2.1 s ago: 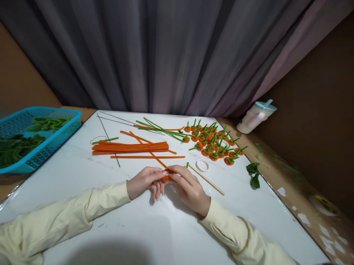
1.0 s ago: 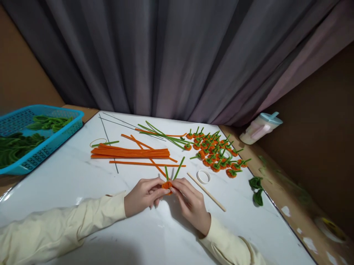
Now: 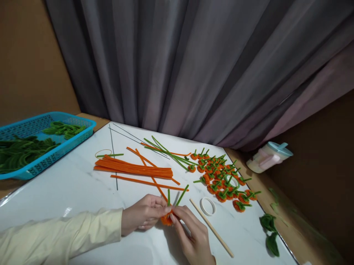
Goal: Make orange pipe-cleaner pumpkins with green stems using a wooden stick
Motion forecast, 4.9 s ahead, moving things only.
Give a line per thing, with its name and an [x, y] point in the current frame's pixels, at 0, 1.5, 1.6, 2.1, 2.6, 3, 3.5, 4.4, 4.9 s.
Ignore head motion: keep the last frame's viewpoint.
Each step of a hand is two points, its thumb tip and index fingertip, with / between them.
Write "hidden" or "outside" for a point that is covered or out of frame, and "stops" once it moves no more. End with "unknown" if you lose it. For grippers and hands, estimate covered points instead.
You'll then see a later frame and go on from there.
orange pipe-cleaner pumpkin with long green stems: [167, 218] hidden hidden [171, 202] [171, 204] [172, 202] [176, 196] stops

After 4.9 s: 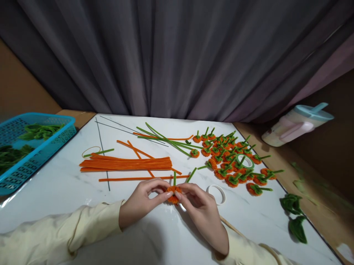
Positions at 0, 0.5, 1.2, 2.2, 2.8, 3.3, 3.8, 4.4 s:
orange pipe-cleaner pumpkin with long green stems: [174, 195] [173, 197] [172, 198] [171, 194] [182, 171] [182, 176] [182, 178] [182, 183]
left hand: [172, 194]/[172, 191] [173, 194]/[172, 193] [171, 194]/[172, 195] [171, 186]/[165, 183] [177, 177]/[184, 169] [174, 179]/[183, 179] [176, 181]/[186, 171] [176, 185]/[188, 180]
right hand: [178, 193]/[176, 190] [179, 196]/[173, 194] [179, 196]/[170, 195] [179, 200]/[171, 195] [193, 168]/[190, 172] [190, 175]/[182, 176] [190, 174]/[178, 180] [188, 178]/[178, 183]

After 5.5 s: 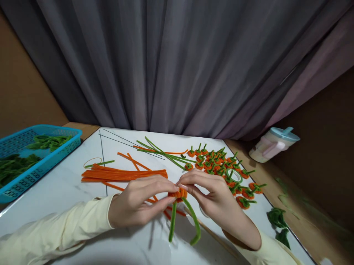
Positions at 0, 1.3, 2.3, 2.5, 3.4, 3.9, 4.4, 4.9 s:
left hand: [171, 199]/[180, 192] [175, 190]/[176, 187] [171, 193]/[180, 189] [171, 195]/[180, 190] [173, 199]/[182, 195] [174, 196]/[178, 191] [174, 198]/[178, 193] [173, 200]/[182, 198]
right hand: [182, 184]/[178, 190] [189, 199]/[180, 195] [188, 198]/[178, 196] [185, 190]/[179, 194] [182, 195]/[181, 203] [189, 191]/[183, 196] [196, 195]/[181, 203] [198, 194]/[182, 203]

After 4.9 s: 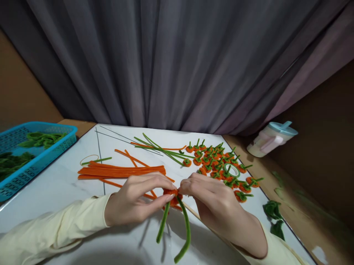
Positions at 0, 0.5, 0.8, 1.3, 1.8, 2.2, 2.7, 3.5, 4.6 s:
orange pipe-cleaner pumpkin with long green stems: [173, 196] [173, 197] [173, 197] [175, 191] [172, 194] [173, 196] [172, 196] [170, 189] [172, 192]
left hand: [170, 196]/[179, 193] [170, 197]/[179, 194] [170, 197]/[182, 195] [174, 185]/[177, 189] [172, 193]/[178, 195] [168, 197]/[177, 195] [162, 198]/[173, 197] [165, 186]/[169, 190] [170, 191]/[174, 195]
right hand: [194, 190]/[179, 198] [194, 189]/[181, 199] [189, 193]/[178, 203] [193, 189]/[181, 199] [187, 188]/[177, 201] [180, 191]/[179, 195] [177, 197]/[172, 187] [185, 189]/[170, 185] [181, 190]/[171, 196]

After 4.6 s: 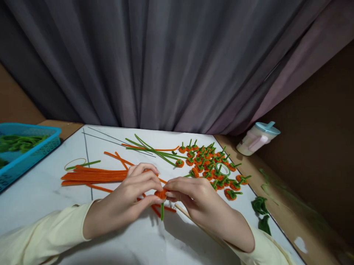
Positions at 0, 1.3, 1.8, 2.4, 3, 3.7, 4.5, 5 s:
orange pipe-cleaner pumpkin with long green stems: [161, 194] [159, 194] [160, 196] [156, 224] [158, 228] [158, 225] [158, 218] [158, 210]
left hand: [160, 194]/[164, 197] [160, 196]/[160, 198] [161, 197]/[160, 198] [161, 212]/[156, 223] [162, 218]/[157, 225] [162, 215]/[158, 221] [162, 207]/[158, 216] [159, 204]/[156, 205]
right hand: [170, 192]/[160, 199] [172, 190]/[161, 200] [185, 177]/[173, 176] [162, 214]/[162, 237] [161, 218]/[163, 235] [163, 212]/[163, 232] [166, 208]/[164, 225] [166, 205]/[160, 217]

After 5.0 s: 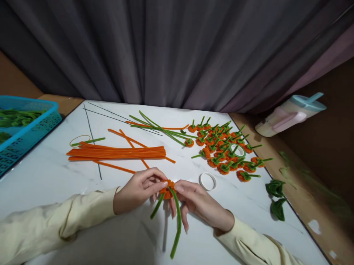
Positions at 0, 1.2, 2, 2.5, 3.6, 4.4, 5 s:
orange pipe-cleaner pumpkin with long green stems: [168, 190] [168, 197] [168, 189] [168, 192] [173, 187] [171, 190] [172, 198]
left hand: [168, 184]/[166, 184] [168, 190]/[166, 192] [165, 186]/[166, 185] [165, 191]/[168, 191] [169, 190]/[167, 177] [172, 202]/[175, 187] [174, 209]/[179, 196]
right hand: [177, 186]/[170, 196] [173, 192]/[169, 197] [173, 190]/[168, 185] [172, 191]/[168, 190] [183, 193]/[173, 180] [182, 197]/[172, 194] [178, 206]/[170, 211]

